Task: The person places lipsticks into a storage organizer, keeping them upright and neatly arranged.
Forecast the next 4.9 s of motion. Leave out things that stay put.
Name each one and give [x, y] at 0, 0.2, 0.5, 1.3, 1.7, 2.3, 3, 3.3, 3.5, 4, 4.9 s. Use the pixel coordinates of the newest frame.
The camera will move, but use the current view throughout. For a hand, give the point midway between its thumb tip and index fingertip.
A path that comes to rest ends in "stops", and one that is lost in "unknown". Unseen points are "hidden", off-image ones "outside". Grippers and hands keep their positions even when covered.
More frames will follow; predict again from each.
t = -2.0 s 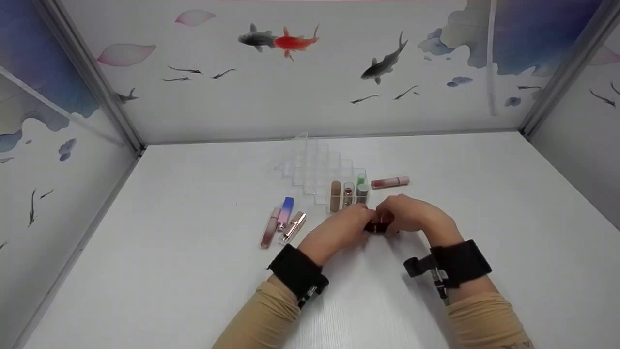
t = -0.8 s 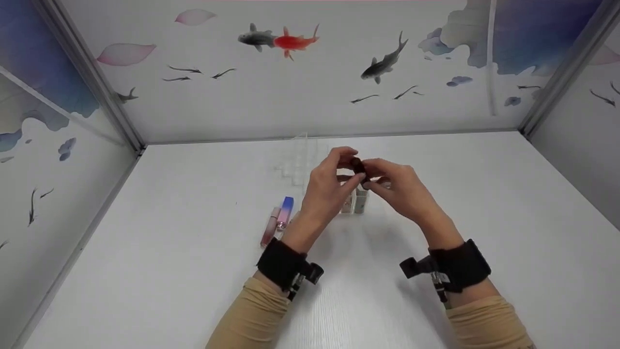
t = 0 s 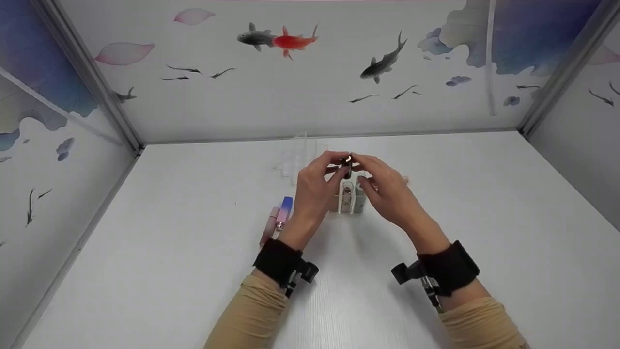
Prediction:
dark red-black lipstick: [348, 167] [347, 167] [348, 171] [347, 177] stops
left hand: [352, 163] [350, 164] [351, 166] [351, 173] [351, 177] [352, 182] [352, 183] [353, 182] [345, 174] [317, 186] [285, 230]
right hand: [358, 168] [360, 169] [361, 171] [359, 175] [358, 180] [360, 185] [363, 183] [367, 180] [365, 180] [338, 191] [307, 222]

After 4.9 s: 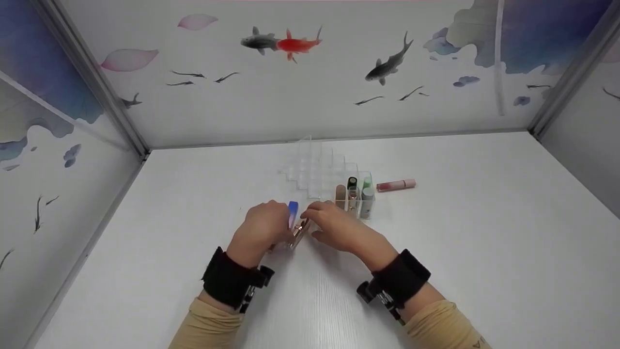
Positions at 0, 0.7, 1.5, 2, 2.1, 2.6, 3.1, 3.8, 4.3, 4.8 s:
rose-gold metallic lipstick: [299, 233] [301, 233] [309, 233] [312, 219] [313, 209] [327, 172] [340, 167] [337, 163] [339, 166] [342, 170]
left hand: [291, 236] [297, 238] [302, 244] [305, 224] [310, 208] [328, 168] [343, 160] [341, 154] [341, 159] [342, 164]
right hand: [312, 227] [312, 233] [318, 234] [319, 221] [320, 213] [338, 180] [345, 170] [349, 160] stops

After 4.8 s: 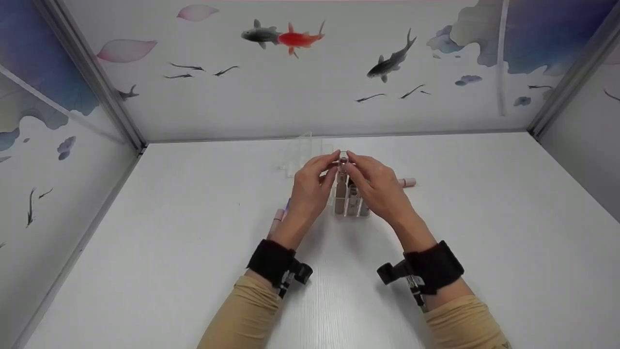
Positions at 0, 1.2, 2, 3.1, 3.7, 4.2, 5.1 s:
rose-gold metallic lipstick: [343, 168] [341, 175] [340, 179] [339, 181] hidden hidden [340, 180]
left hand: [343, 162] [341, 168] [338, 176] [338, 182] [337, 181] [318, 176] [283, 219]
right hand: [352, 162] [348, 169] [345, 179] [340, 186] [341, 185] [338, 180] [304, 226]

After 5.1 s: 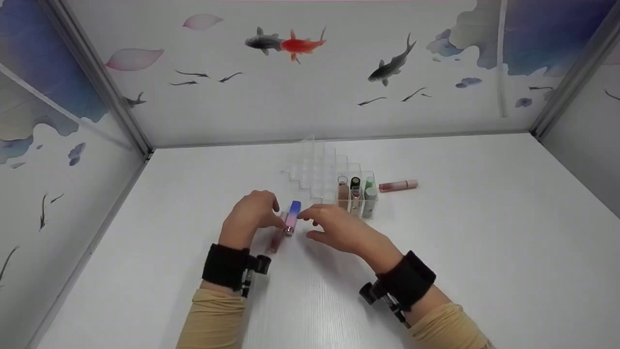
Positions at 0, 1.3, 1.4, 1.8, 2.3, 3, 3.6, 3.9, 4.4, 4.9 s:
dusty pink lip gloss tube: [277, 236] [294, 213] [297, 208] [319, 182] [335, 170] [332, 174] [330, 182] [330, 185] stops
left hand: [287, 221] [301, 212] [305, 206] [325, 174] [338, 169] [337, 174] [332, 179] [332, 181] stops
right hand: [307, 228] [303, 196] [307, 191] [329, 168] [342, 159] [342, 166] [340, 172] [339, 174] stops

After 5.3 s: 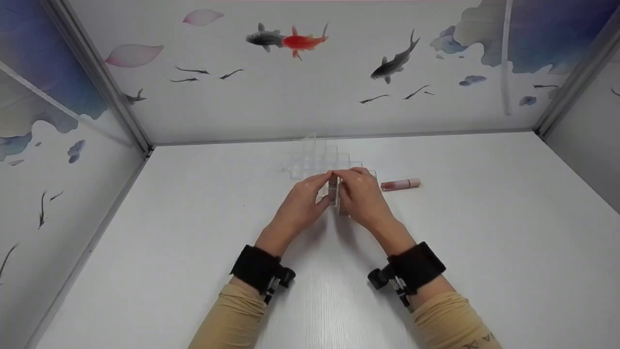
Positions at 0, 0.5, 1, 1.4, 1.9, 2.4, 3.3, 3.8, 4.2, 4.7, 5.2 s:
blue-pink gradient lipstick: [293, 218] [293, 218] [293, 218] [293, 218] [293, 218] [293, 216] [301, 210] [301, 196] [311, 182] [345, 165] [365, 158]
left hand: [335, 186] [331, 183] [304, 179] [294, 203] [293, 223] [294, 224] [298, 214] [307, 190] [321, 174] [346, 163] [365, 163]
right hand: [342, 178] [341, 179] [326, 178] [313, 196] [306, 212] [303, 217] [305, 213] [304, 199] [315, 182] [349, 163] [372, 154]

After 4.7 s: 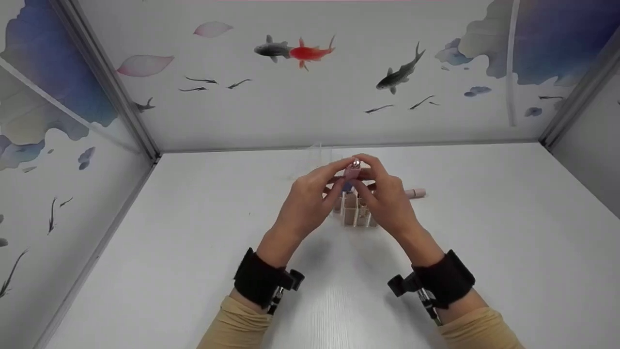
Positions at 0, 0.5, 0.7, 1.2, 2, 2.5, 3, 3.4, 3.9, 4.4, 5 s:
blue-pink gradient lipstick: [352, 176] [371, 170] [375, 168] [380, 172] [379, 178] stops
left hand: [353, 173] [371, 173] [375, 172] [376, 185] [380, 193] [381, 194] [379, 196] [379, 197] [379, 197] [400, 203] [420, 224]
right hand: [355, 173] [378, 165] [383, 163] [386, 166] [386, 172] [383, 175] [383, 173] [381, 176] [383, 178] [416, 175] [421, 194]

